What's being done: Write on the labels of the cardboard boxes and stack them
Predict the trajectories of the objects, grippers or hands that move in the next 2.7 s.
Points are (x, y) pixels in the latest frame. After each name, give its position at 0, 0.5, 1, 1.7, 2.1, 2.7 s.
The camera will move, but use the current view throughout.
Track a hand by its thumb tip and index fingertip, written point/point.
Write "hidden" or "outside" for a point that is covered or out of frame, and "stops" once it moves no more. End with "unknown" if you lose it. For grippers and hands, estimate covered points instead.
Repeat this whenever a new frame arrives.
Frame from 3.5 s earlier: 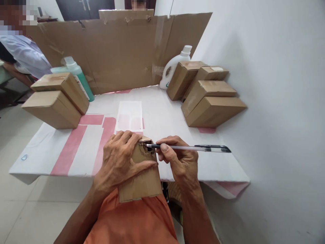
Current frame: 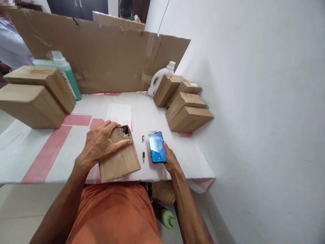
taped cardboard box with torn corner: (119, 156) (120, 152) (122, 143) (121, 140) (118, 140) (94, 122)
left hand: (130, 139)/(121, 129) (131, 136)/(122, 126) (113, 113)/(117, 113) (97, 139)/(103, 134) (100, 151)/(97, 141) (73, 136)/(72, 129)
right hand: (163, 139)/(156, 146) (160, 144)/(157, 152) (145, 162)/(148, 146) (136, 145)/(127, 148) (130, 165)/(133, 147) (103, 134)/(107, 122)

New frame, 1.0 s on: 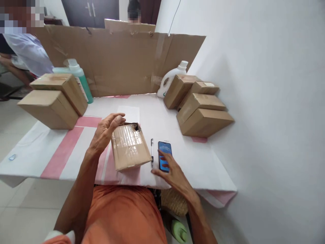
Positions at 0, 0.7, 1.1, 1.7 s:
taped cardboard box with torn corner: (129, 146) (129, 143) (125, 143) (103, 124)
left hand: (121, 117)/(125, 116) (106, 141)/(111, 136) (108, 153)/(106, 143) (84, 137)/(83, 130)
right hand: (153, 167)/(157, 150) (144, 149)/(135, 151) (137, 169)/(141, 150) (111, 136)/(116, 124)

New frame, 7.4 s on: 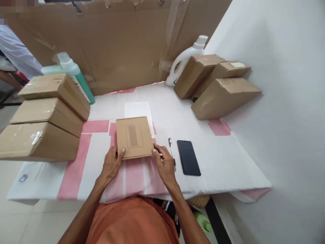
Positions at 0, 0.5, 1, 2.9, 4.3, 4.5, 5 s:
black and clear pen: (172, 152) (172, 152) (172, 152) (172, 152) (161, 164) (153, 161) (151, 161)
flat printed cardboard box: (135, 138) (138, 148) (145, 154) (138, 180) (143, 178) stops
left hand: (123, 148)/(123, 148) (123, 165)/(120, 151) (132, 170)/(120, 149) (129, 158)/(128, 147) (132, 172)/(123, 151) stops
right hand: (155, 150)/(152, 144) (160, 158)/(157, 150) (164, 153)/(160, 147) (135, 156)/(137, 153) (153, 165)/(157, 163) (141, 158)/(141, 156) (135, 163)/(135, 163)

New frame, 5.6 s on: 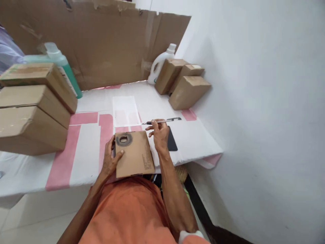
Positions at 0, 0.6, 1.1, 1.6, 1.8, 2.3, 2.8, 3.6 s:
black and clear pen: (161, 121) (156, 138) (156, 138) (156, 138) (156, 138) (156, 138) hidden hidden
black smartphone: (171, 140) (167, 133) (166, 138) (141, 140) (132, 141) (132, 142) (153, 136) (166, 136)
flat printed cardboard box: (134, 154) (134, 154) (135, 154) (129, 159) (128, 165) (128, 165) (135, 153) (135, 153)
right hand: (153, 121)/(152, 122) (160, 137)/(166, 134) (161, 138)/(163, 138) (150, 133)/(134, 141) (139, 134)/(125, 141) (139, 135)/(126, 141) (162, 129)/(146, 134) (170, 132)/(161, 134)

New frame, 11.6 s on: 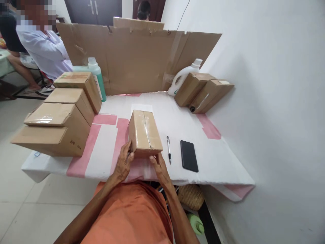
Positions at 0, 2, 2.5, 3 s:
plain taped cardboard box: (145, 134) (142, 143) (142, 147) (140, 148)
left hand: (132, 152)/(132, 141) (126, 131)/(122, 132) (149, 121)/(147, 115) (152, 122)/(145, 126)

